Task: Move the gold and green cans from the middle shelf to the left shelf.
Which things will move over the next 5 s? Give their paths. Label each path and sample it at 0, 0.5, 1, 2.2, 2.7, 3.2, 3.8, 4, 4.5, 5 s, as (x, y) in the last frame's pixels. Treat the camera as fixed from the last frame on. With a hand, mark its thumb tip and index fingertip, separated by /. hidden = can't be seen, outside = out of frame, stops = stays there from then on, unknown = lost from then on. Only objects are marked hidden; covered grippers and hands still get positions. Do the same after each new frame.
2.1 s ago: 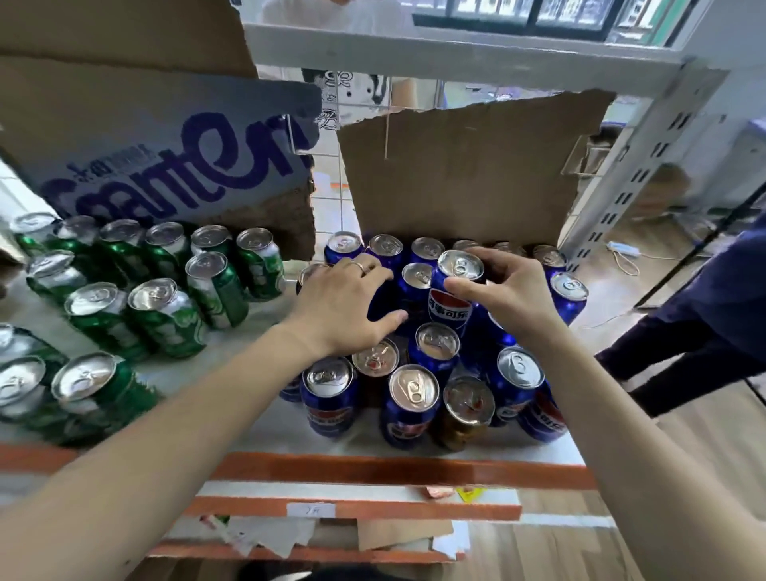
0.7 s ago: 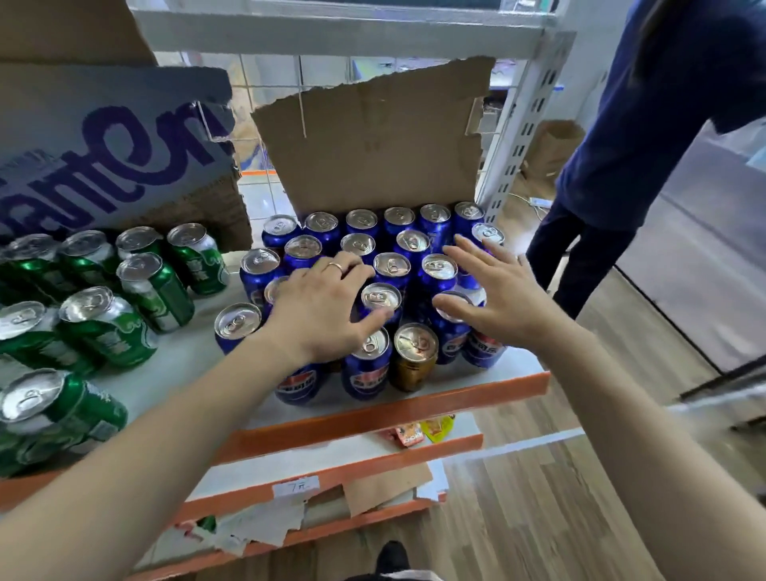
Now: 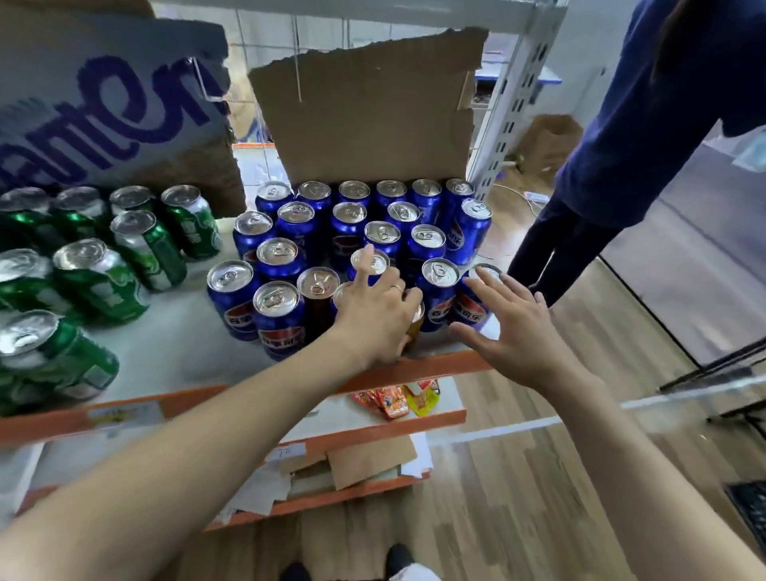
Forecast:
gold Red Bull can: (413, 321) (390, 268) (201, 279) (189, 285) (59, 416) outside hidden outside outside outside
gold Red Bull can: (320, 298) (320, 298) (320, 298) (352, 236) (257, 325) outside outside outside outside outside
left hand: (406, 333)/(405, 296) (410, 286)/(373, 236) (206, 279)/(161, 222) (160, 255)/(174, 238) (12, 405)/(32, 357) unknown
right hand: (451, 321)/(464, 273) (455, 242)/(434, 210) (311, 278)/(326, 258) (359, 231)/(348, 190) (236, 327)/(237, 256) outside outside outside outside outside

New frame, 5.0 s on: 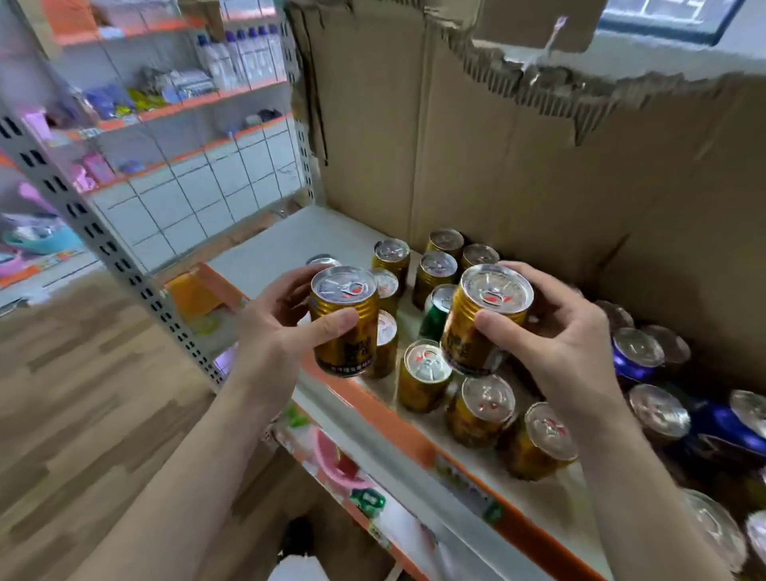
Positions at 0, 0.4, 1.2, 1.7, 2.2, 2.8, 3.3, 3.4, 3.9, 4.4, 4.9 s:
gold Red Bull can: (345, 321) (269, 275) (288, 289) (298, 286) (312, 285) (326, 284) (313, 279) stops
gold Red Bull can: (485, 319) (366, 284) (331, 297) (370, 289) (392, 286) stops
left hand: (353, 322)/(336, 273) (261, 275)/(268, 240) (280, 299)/(286, 263) (289, 294)/(300, 259) (303, 306)/(316, 262) (315, 312)/(325, 263) (345, 283)/(365, 250) (363, 294)/(386, 259) (496, 419)/(508, 360) (504, 368)/(507, 304) (501, 351)/(511, 291)
right hand: (469, 328)/(493, 272) (337, 275)/(371, 240) (294, 291)/(329, 260) (325, 290)/(344, 267) (332, 314)/(339, 271) (344, 325)/(342, 274) (382, 318)/(420, 282) (413, 332)/(454, 292) (583, 473)/(627, 413) (622, 399)/(660, 347) (600, 359)/(646, 329)

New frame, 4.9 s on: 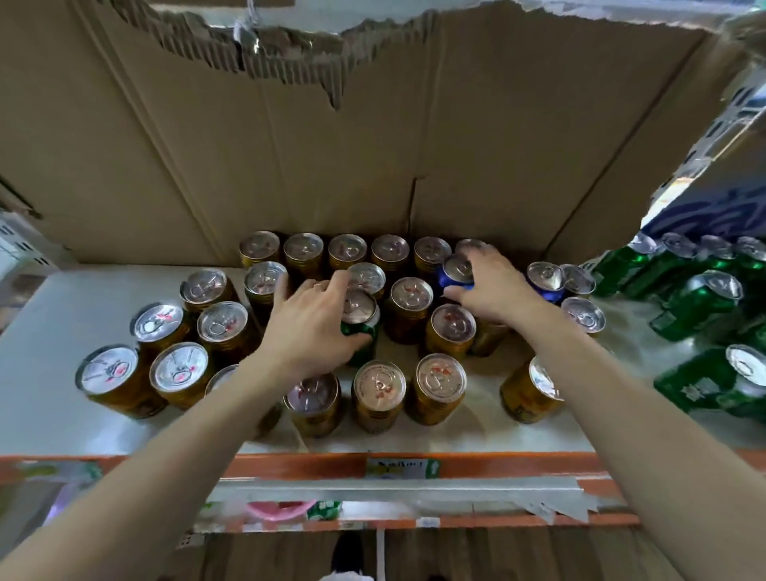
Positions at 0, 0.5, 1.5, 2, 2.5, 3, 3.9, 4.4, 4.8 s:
green Sprite can: (358, 323) (384, 248) outside outside outside outside outside stops
blue Pepsi can: (456, 276) (499, 254) outside outside outside outside outside outside outside
left hand: (370, 334)/(349, 273) (403, 255)/(392, 195) outside outside outside outside outside outside outside
right hand: (443, 291)/(460, 248) (495, 251)/(528, 213) outside outside outside outside outside outside outside

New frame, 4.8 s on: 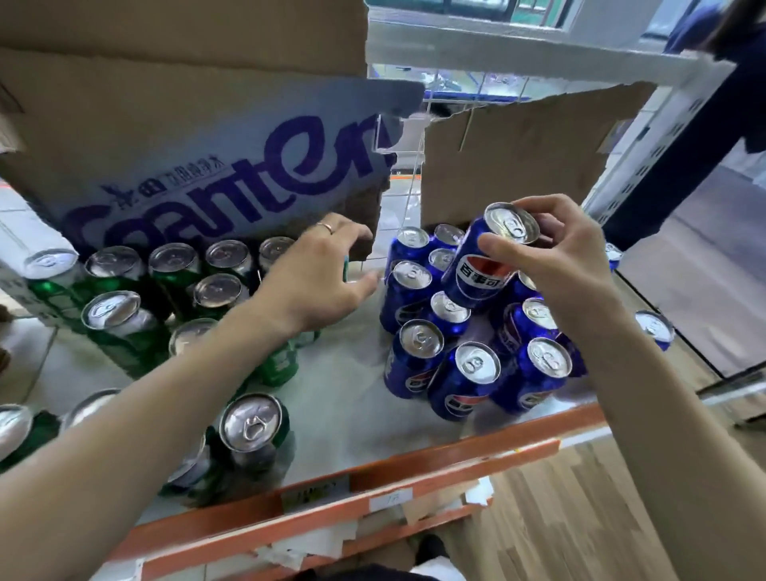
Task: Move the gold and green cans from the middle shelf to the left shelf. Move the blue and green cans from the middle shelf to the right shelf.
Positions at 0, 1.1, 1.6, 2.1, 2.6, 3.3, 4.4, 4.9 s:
blue Pepsi can: (488, 255) (495, 307) (504, 304) (504, 304) hidden hidden hidden hidden
left hand: (378, 273)/(370, 235) (467, 328)/(450, 292) (473, 330)/(469, 299) (472, 300)/(461, 275) (374, 351)/(335, 323) outside outside outside
right hand: (480, 244)/(508, 212) (484, 309)/(492, 271) (528, 330)/(507, 277) (524, 310)/(512, 279) (426, 335)/(394, 280) outside outside outside

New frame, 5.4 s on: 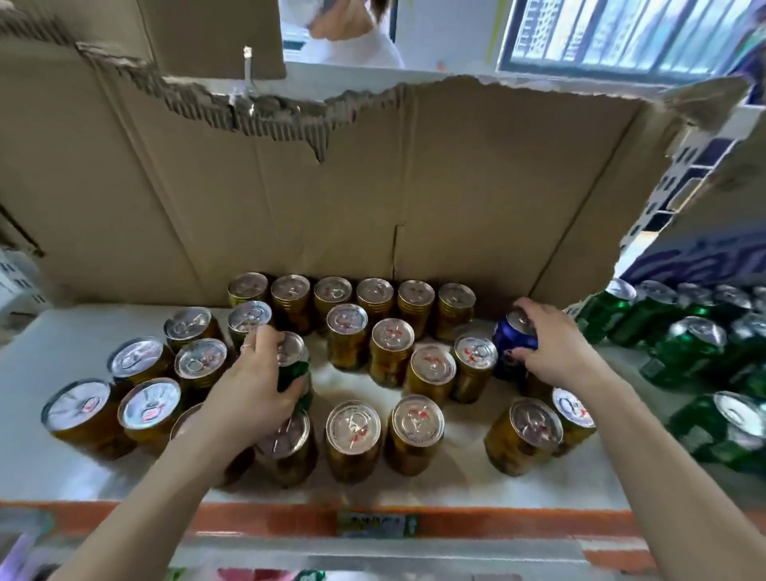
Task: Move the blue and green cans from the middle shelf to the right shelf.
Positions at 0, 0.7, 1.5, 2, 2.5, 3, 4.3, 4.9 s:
green Sprite can: (291, 365) (290, 361) (339, 313) (731, 550) outside outside (683, 368) (680, 366)
blue Pepsi can: (515, 343) (539, 299) (598, 460) outside hidden outside outside outside
left hand: (307, 376)/(284, 344) (306, 375)/(284, 342) (356, 296)/(343, 264) outside outside outside outside/(687, 334) outside
right hand: (512, 356)/(518, 304) (540, 295)/(561, 246) (642, 456)/(629, 384) unknown

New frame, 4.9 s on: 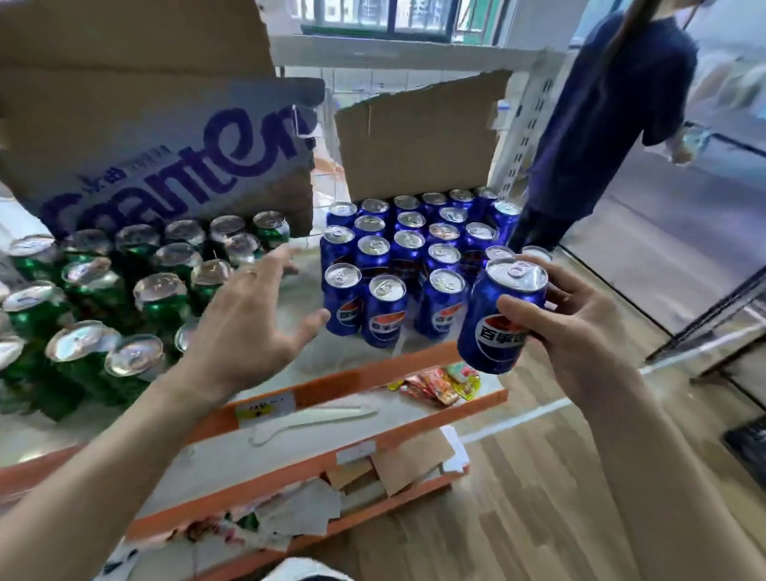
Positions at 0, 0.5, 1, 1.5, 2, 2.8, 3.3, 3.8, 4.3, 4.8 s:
blue Pepsi can: (502, 315) (577, 279) (579, 181) (551, 193) (521, 228) (514, 236) stops
left hand: (327, 313)/(296, 246) (463, 281)/(448, 229) (488, 229)/(470, 198) (479, 241)/(462, 229) (463, 244)/(459, 235) (469, 241)/(461, 233) (425, 212)/(411, 205) (348, 236)/(338, 223) (349, 254)/(341, 225) (348, 267)/(336, 225)
right hand: (506, 309)/(513, 258) (589, 267)/(589, 237) (584, 172)/(589, 150) (556, 189)/(545, 166) (527, 233)/(511, 209) (528, 229)/(518, 214) (474, 182)/(467, 174) (405, 250)/(386, 229) (389, 255)/(376, 229) (383, 273)/(372, 252)

